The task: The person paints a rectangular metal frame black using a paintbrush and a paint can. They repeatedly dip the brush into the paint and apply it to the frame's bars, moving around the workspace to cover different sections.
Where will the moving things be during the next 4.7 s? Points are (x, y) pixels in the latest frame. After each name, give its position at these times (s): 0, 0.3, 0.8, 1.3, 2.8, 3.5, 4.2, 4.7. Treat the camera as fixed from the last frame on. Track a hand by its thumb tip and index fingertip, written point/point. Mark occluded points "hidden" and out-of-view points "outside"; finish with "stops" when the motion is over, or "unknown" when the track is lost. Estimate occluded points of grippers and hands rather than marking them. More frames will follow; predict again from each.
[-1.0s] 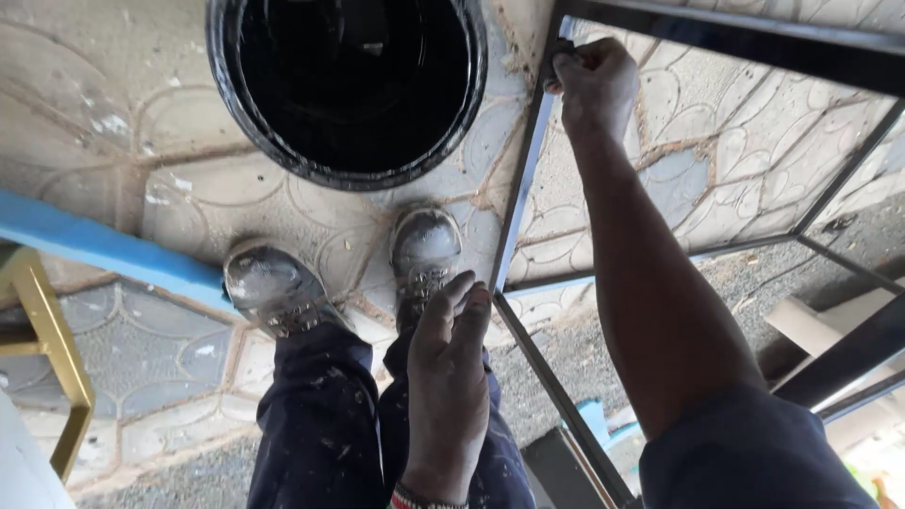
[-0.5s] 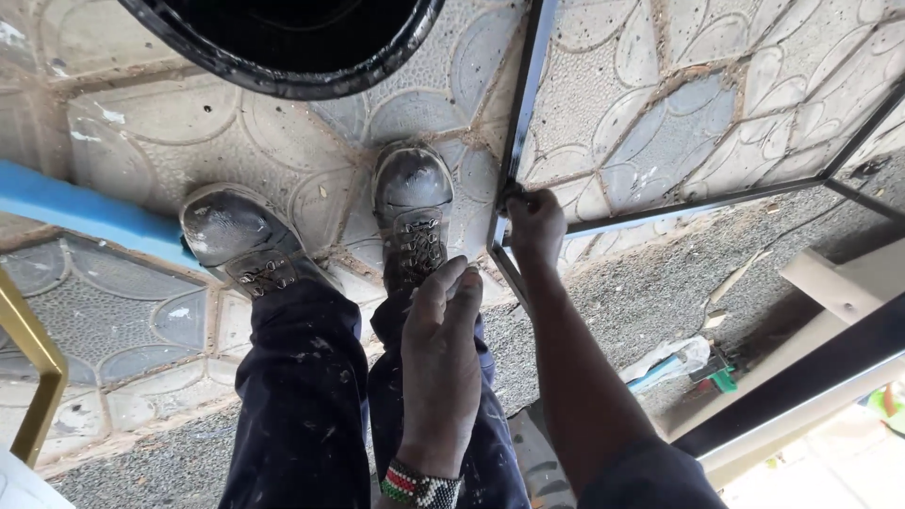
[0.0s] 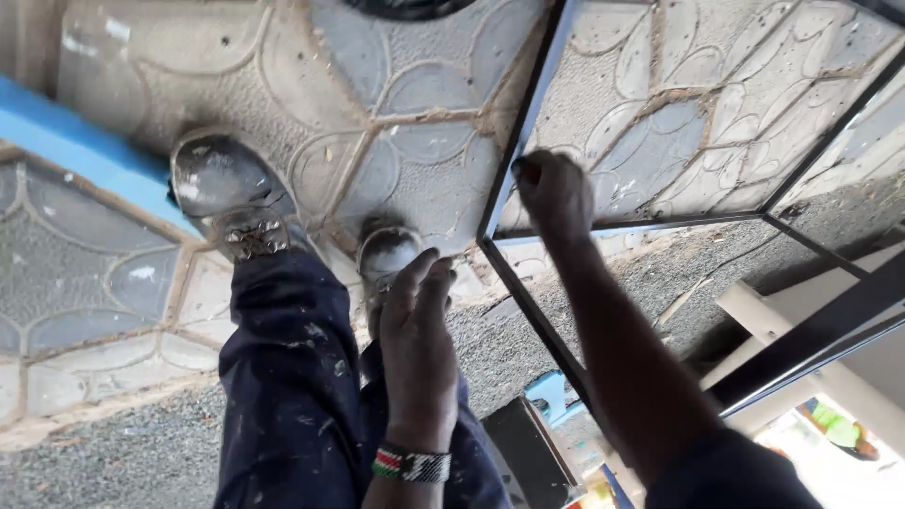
black paint can: (407, 7) (407, 7) (407, 7) (407, 7) (407, 7) (407, 7) outside outside
paintbrush with black tip: (523, 170) (508, 165) (504, 196) (499, 224) (505, 176) (445, 72) outside outside
left hand: (440, 277)/(443, 251) (424, 295)/(430, 265) (430, 297)/(437, 263) (428, 288)/(426, 259) (418, 245)/(430, 219) (374, 132)/(386, 92) (225, 24)/(234, 14) outside
right hand: (518, 172)/(521, 167) (505, 170)/(518, 164) (520, 135)/(523, 120) (502, 217)/(496, 223) (520, 174)/(512, 169) outside outside outside

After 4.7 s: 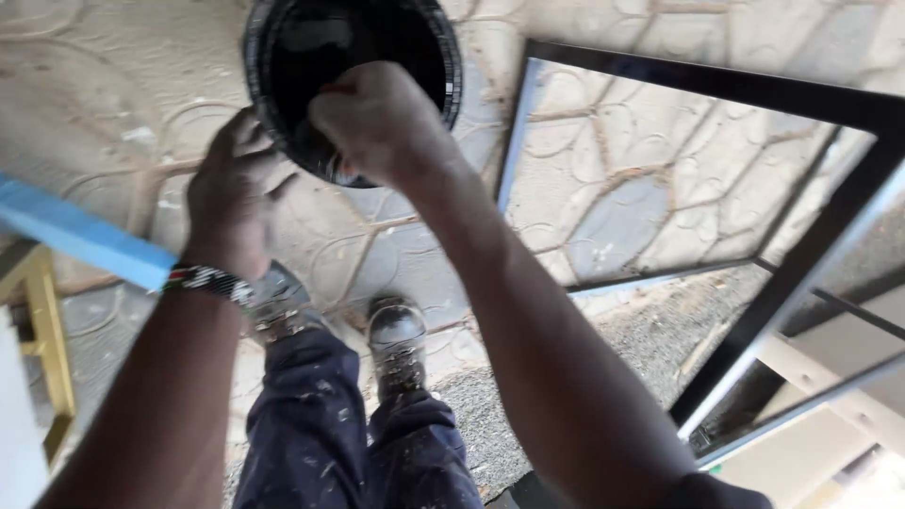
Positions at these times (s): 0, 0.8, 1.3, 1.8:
black paint can: (353, 78) (349, 147) (367, 228) (367, 228)
paintbrush with black tip: (341, 163) (425, 299) (586, 342) (722, 148)
left hand: (294, 154)/(264, 103) (338, 261)/(338, 236) (441, 382)/(432, 362) (504, 335)/(493, 303)
right hand: (334, 122)/(331, 147) (441, 309)/(427, 281) (587, 364)/(573, 346) (716, 171)/(729, 138)

